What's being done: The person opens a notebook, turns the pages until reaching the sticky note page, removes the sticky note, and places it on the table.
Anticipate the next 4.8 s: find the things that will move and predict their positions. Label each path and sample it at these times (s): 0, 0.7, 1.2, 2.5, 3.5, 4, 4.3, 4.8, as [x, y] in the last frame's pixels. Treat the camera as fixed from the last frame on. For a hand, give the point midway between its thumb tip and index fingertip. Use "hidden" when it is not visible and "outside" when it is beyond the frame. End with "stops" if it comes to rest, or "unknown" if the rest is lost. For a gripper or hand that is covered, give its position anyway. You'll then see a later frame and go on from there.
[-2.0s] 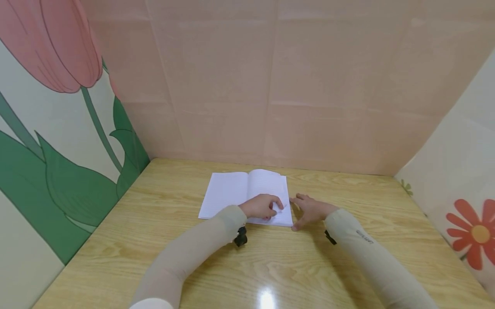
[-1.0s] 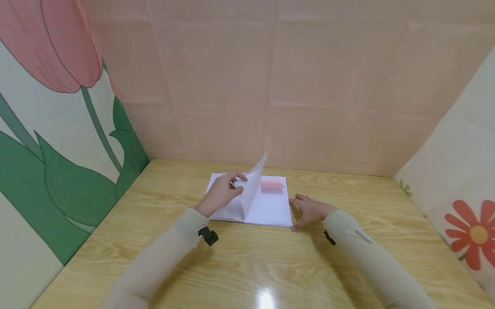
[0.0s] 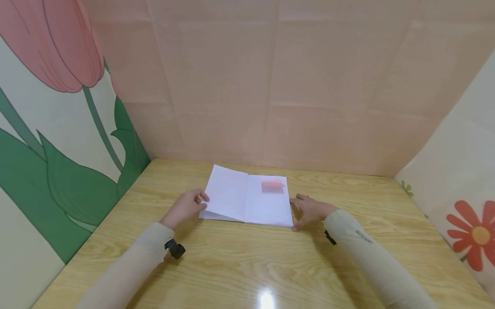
left hand: [216, 203] [214, 214] stops

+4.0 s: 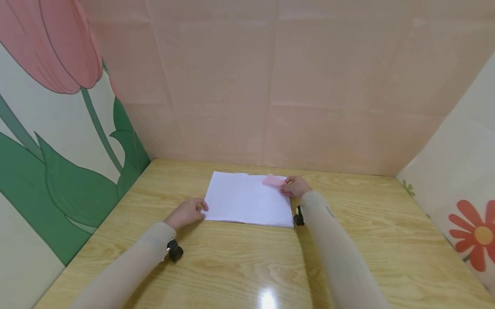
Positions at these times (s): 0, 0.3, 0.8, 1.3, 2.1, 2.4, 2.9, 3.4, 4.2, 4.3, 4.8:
pink sticky note: [274, 181] [274, 180] [274, 180] [274, 180] [275, 181] [279, 173] [304, 175] [305, 192] [305, 196] stops
right hand: [291, 188] [291, 188] [291, 188] [291, 188] [290, 189] [297, 182] [322, 182] [324, 198] stops

